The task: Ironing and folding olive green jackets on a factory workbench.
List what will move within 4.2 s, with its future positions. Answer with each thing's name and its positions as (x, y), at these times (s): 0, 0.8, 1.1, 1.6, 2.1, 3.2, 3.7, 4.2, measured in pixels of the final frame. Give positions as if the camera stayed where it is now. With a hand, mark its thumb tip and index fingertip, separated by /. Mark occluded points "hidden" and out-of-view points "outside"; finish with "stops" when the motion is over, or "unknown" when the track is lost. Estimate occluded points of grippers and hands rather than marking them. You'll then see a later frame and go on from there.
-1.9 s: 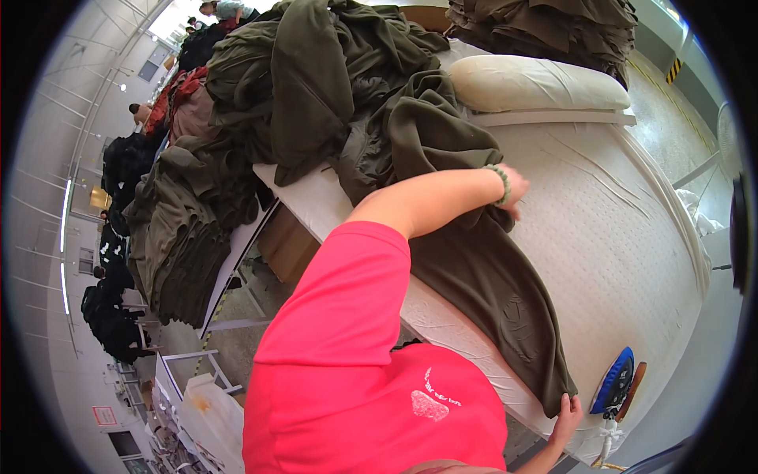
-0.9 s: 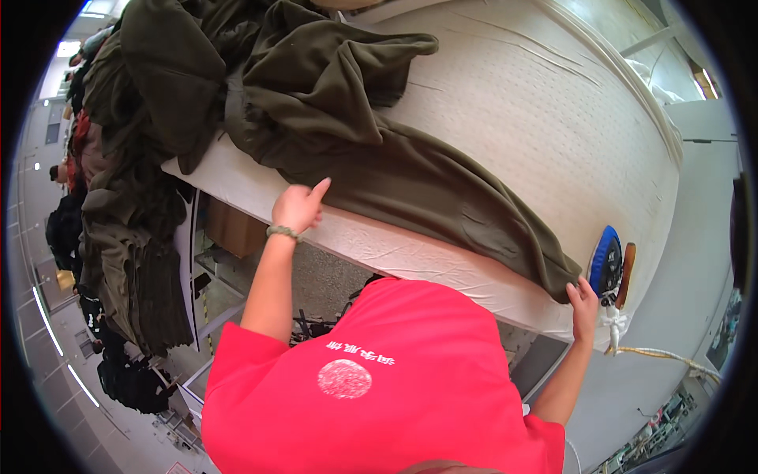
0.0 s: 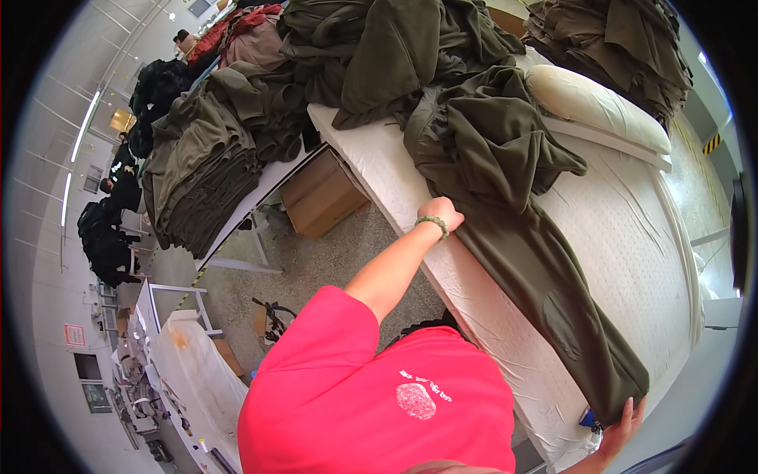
olive green jacket: (503, 207) (521, 173) (519, 179) (519, 229) (493, 250) (498, 213) (503, 213) (497, 228)
left hand: (461, 217)/(448, 224) (472, 80)/(474, 86) (427, 140)/(432, 141) (430, 190)/(430, 196) (449, 231)/(450, 221) (531, 268)/(535, 271) (537, 260)/(536, 254) (548, 286)/(552, 287)
right hand: (631, 400)/(638, 382) (635, 382)/(635, 368) (624, 357)/(629, 349) (597, 375)/(601, 365) (579, 396)/(572, 398) (574, 368)/(576, 364) (577, 351)/(580, 351) (568, 336)/(570, 331)

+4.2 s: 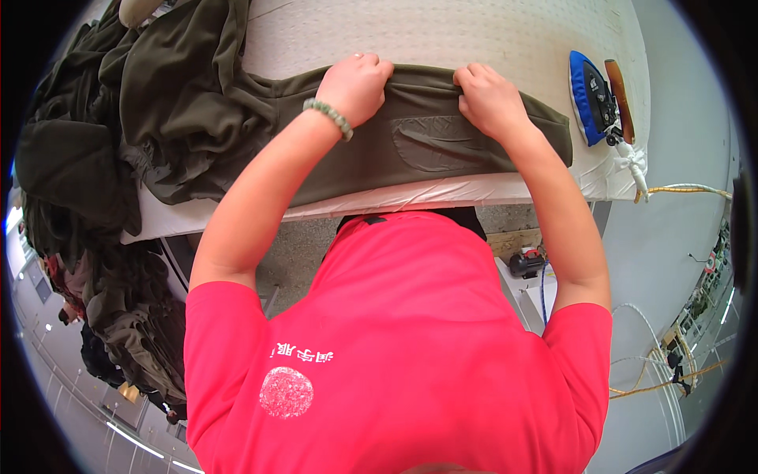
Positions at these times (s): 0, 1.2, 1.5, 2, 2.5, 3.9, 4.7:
olive green jacket: (261, 124) (280, 148) (293, 147) (272, 131) (288, 131) (267, 130) (282, 129)
left hand: (378, 82)/(383, 77) (289, 87)/(285, 84) (287, 87)/(285, 83) (343, 101)/(353, 80) (408, 113)/(393, 69) (507, 108)/(504, 99) (412, 113)/(389, 79)
right hand: (466, 92)/(462, 85) (354, 86)/(360, 75) (339, 115)/(343, 85) (539, 120)/(551, 107) (597, 160)/(591, 115) (554, 112)/(546, 112) (518, 140)/(529, 104)

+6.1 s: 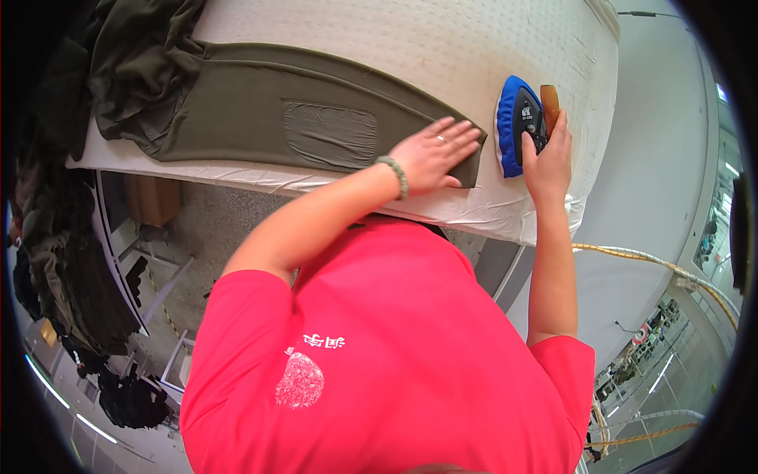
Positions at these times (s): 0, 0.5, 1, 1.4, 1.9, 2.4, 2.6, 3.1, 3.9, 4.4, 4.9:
olive green jacket: (225, 101) (215, 108) (216, 112) (216, 112) (216, 112) (202, 113) (201, 116) (233, 117) (209, 109) (222, 103) (216, 110)
blue steam iron with wooden handle: (523, 124) (529, 119) (447, 128) (455, 130) (385, 104) (262, 75) (323, 95) (397, 113) (253, 112) (404, 108) (249, 120)
left hand: (454, 178)/(471, 137) (430, 166)/(438, 120) (344, 205)/(366, 173) (325, 160)/(332, 118) (281, 175)/(291, 158) (225, 44)/(223, 45) (206, 42)/(209, 32) (157, 152)/(162, 150) (146, 163)/(154, 156) (127, 135)/(134, 134) (121, 154)/(132, 143)
right hand: (535, 131)/(561, 113) (536, 110)/(543, 121) (453, 123)/(469, 102) (455, 128)/(470, 110) (385, 104)/(400, 81) (262, 83)/(280, 60) (312, 91)/(341, 67) (389, 110)/(412, 93) (257, 123)/(279, 96) (403, 104)/(431, 78) (261, 121)/(282, 86)

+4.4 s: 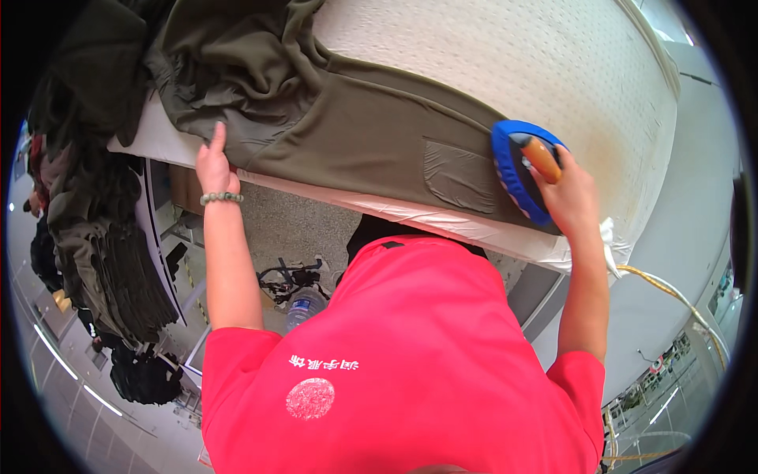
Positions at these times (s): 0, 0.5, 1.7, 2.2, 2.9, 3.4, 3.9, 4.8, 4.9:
olive green jacket: (314, 107) (304, 112) (388, 186) (374, 167) (103, 162) (275, 115) (345, 52) (273, 93) (288, 84)
blue steam iron with wooden handle: (531, 168) (401, 155) (628, 178) stops
left hand: (211, 130)/(216, 128) (198, 149)/(210, 137) (243, 419)/(209, 377) (188, 329)/(182, 308) unknown
right hand: (536, 169)/(557, 148) (419, 161)/(434, 125) (481, 28)/(491, 21) (665, 86)/(653, 63) (630, 210)/(623, 180) (554, 191)/(568, 179) (602, 213)/(595, 213) (584, 205)/(567, 205) (580, 196)/(565, 200)

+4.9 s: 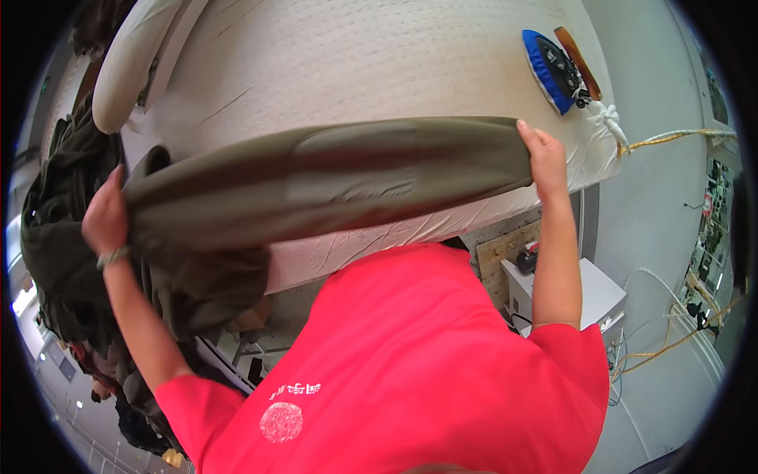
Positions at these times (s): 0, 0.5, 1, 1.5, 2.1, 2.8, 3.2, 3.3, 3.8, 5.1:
olive green jacket: (237, 219) (263, 181) (256, 178) (254, 177) (249, 194) (252, 197) (247, 202) (246, 199) (251, 202) (279, 189)
left hand: (116, 179)/(117, 176) (246, 142)/(242, 144) (283, 212)/(293, 208) (263, 197)/(270, 201) (279, 219)/(280, 226) (337, 189)/(337, 181) (355, 213)/(354, 202) (342, 218)/(342, 206) (302, 235)/(294, 219) (421, 148)/(398, 114)
right hand: (522, 125)/(514, 138) (500, 114)/(492, 110) (508, 126)/(504, 122) (505, 134)/(504, 130) (518, 144)/(521, 133) (445, 169)/(449, 159) (402, 209)/(399, 187) (392, 214)/(387, 193) (339, 231)/(322, 201) (515, 147)/(509, 121)

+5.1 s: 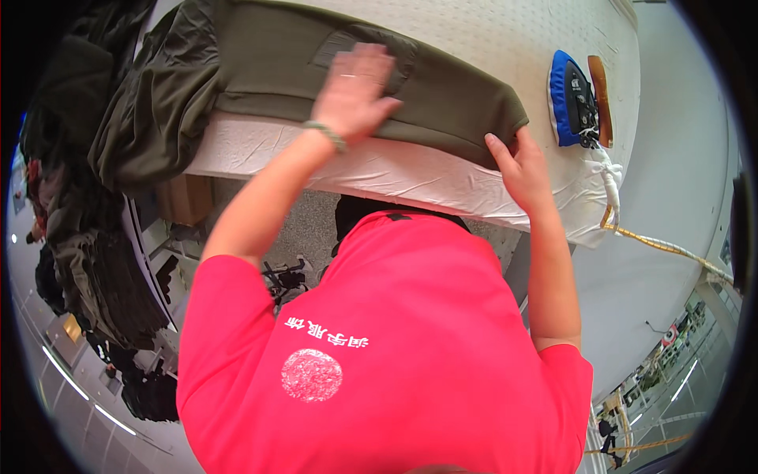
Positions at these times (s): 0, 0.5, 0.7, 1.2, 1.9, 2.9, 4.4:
olive green jacket: (243, 65) (235, 72) (237, 72) (239, 71) (237, 71) (253, 76) (264, 96)
blue steam iron with wooden handle: (576, 101) (576, 101) (576, 101) (576, 101) (576, 101) (576, 101) (433, 115)
left hand: (397, 100)/(391, 58) (400, 135)/(406, 112) (389, 120)/(393, 112) (377, 120)/(380, 114) (422, 151)/(428, 133) (455, 122)/(453, 84) (236, 106)/(238, 112)
right hand: (491, 140)/(499, 114) (477, 136)/(483, 120) (475, 139)/(482, 122) (476, 144)/(491, 124) (470, 159)/(470, 147) (495, 118)/(510, 107) (434, 119)/(436, 92)

